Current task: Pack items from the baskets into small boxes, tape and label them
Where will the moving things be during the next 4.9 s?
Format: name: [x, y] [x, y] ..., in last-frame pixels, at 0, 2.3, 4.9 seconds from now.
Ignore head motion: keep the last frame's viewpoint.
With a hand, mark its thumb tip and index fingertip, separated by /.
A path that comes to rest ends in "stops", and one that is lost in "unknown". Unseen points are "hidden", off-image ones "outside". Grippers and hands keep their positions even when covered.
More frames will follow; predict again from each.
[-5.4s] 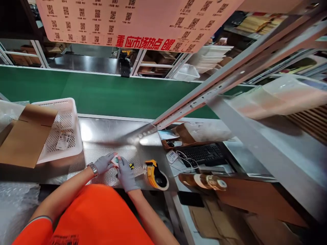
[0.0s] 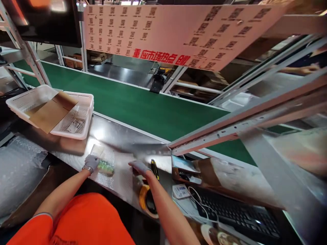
bubble wrap sheet: [110, 168] [103, 162] hidden
yellow tape dispenser with tape roll: [148, 201] [148, 201] [144, 182]
left hand: [99, 158]/[97, 161] [106, 169]/[104, 165] unknown
right hand: [123, 158]/[126, 163] [106, 170]/[103, 163] [134, 185]/[137, 177]

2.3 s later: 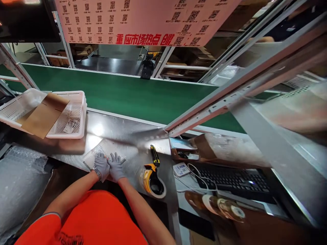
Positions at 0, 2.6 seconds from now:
yellow tape dispenser with tape roll: [153, 182] [147, 169]
right hand: [109, 165]/[105, 159] [138, 175]/[140, 166]

